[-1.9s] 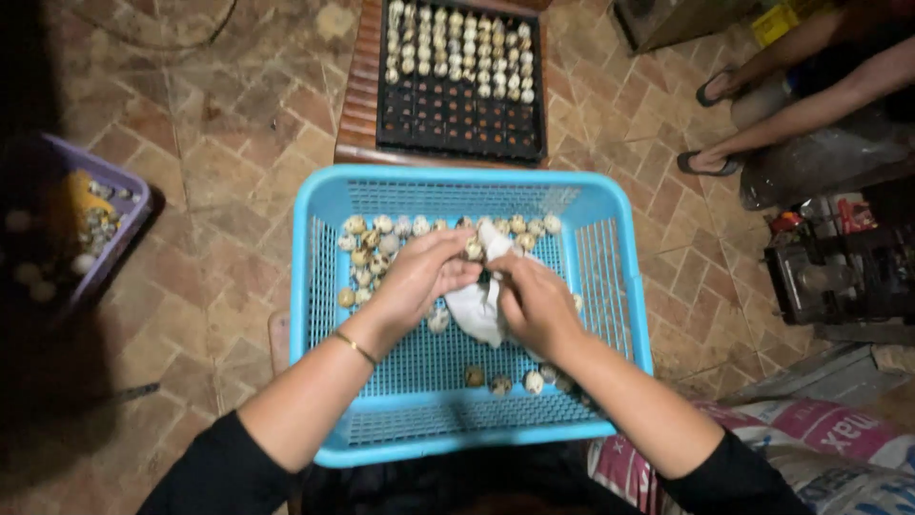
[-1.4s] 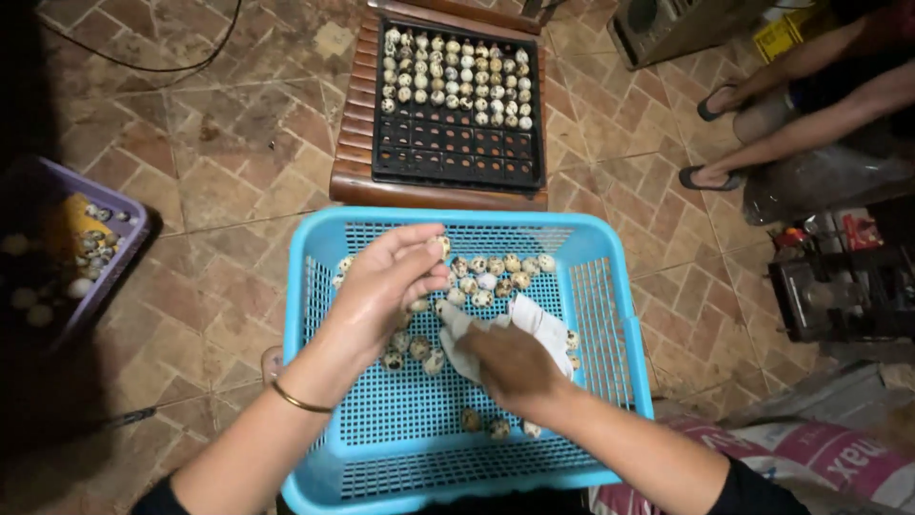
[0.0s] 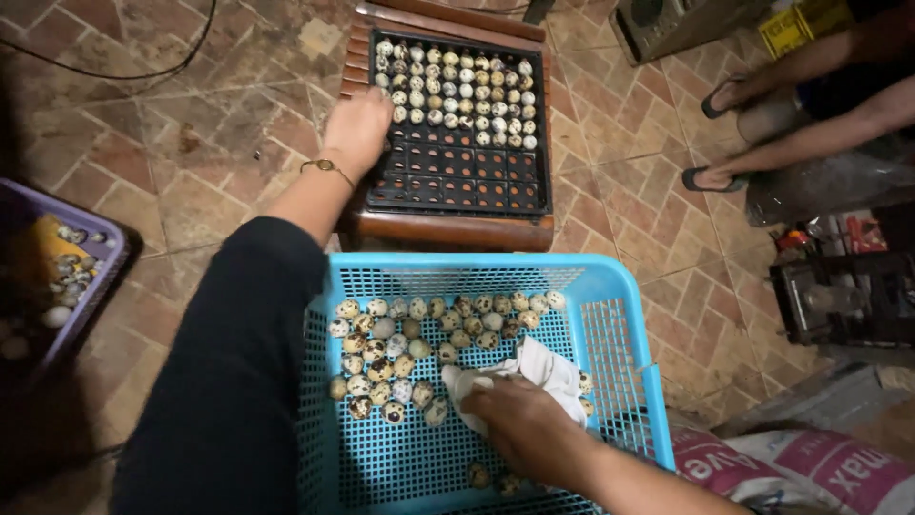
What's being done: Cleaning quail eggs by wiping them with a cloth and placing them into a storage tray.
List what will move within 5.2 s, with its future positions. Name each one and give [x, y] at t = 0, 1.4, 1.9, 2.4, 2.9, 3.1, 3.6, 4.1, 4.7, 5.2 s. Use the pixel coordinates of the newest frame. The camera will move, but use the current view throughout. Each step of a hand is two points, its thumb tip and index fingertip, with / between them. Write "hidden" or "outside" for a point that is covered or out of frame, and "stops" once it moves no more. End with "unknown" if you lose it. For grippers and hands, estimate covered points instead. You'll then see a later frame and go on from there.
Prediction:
white cloth: [536, 372] [503, 317] stops
pale greenish quail egg: [419, 348] [507, 281] [511, 280] [519, 286] [506, 280] [500, 277] [504, 281] [505, 280] [509, 287] [514, 285]
left hand: [368, 118]/[379, 116] [494, 251]/[500, 238] [497, 253]/[504, 234] [504, 254]/[510, 238] [490, 247]/[498, 236] [490, 248]/[496, 235] [487, 252]/[498, 239] [493, 244]/[498, 232] stops
right hand: [485, 423]/[460, 407] [529, 301]/[519, 278] [536, 288]/[518, 264] [533, 288]/[520, 266] [526, 291]/[514, 268] [521, 301]/[505, 280] [524, 297]/[505, 279] [523, 298]/[508, 278] [528, 293]/[515, 270] [528, 290]/[515, 268]

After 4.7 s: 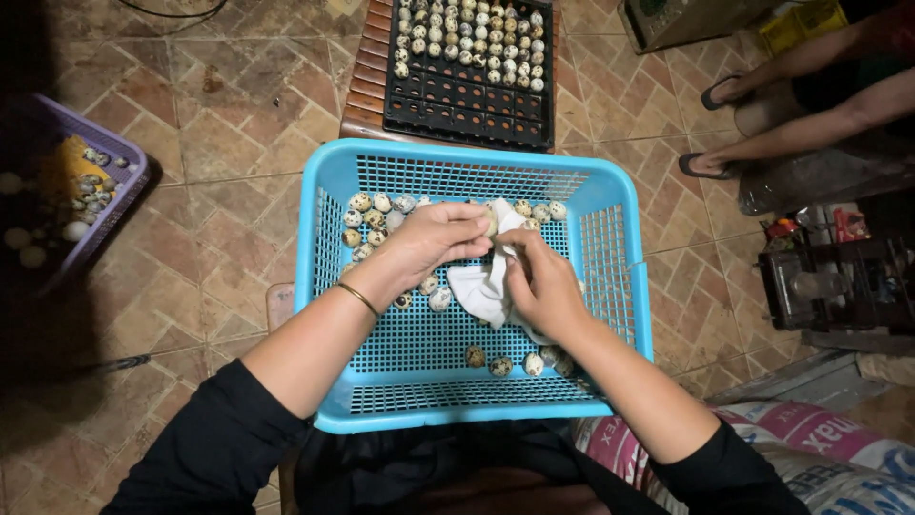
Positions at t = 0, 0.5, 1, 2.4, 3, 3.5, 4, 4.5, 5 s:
pale greenish quail egg: [489, 225] [489, 220] [489, 217] [490, 219] [483, 207] [482, 215] [484, 204] [483, 207] [483, 212]
left hand: [486, 223]/[490, 213] [482, 219]/[489, 208] [484, 214]/[487, 204] [489, 218]/[493, 207] [482, 209]/[487, 197] [480, 214]/[484, 201] [480, 203]/[488, 192] stops

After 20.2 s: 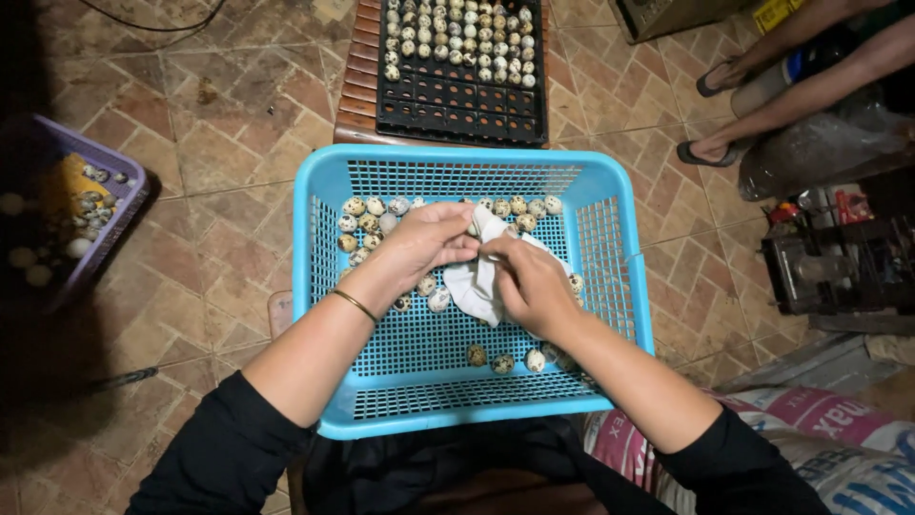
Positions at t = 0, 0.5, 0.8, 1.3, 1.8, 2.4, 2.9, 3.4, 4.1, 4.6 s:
pale greenish quail egg: [470, 225] [467, 218] [472, 213] [474, 212] [473, 211] [470, 209] [475, 216] [472, 217] [476, 211] [472, 202]

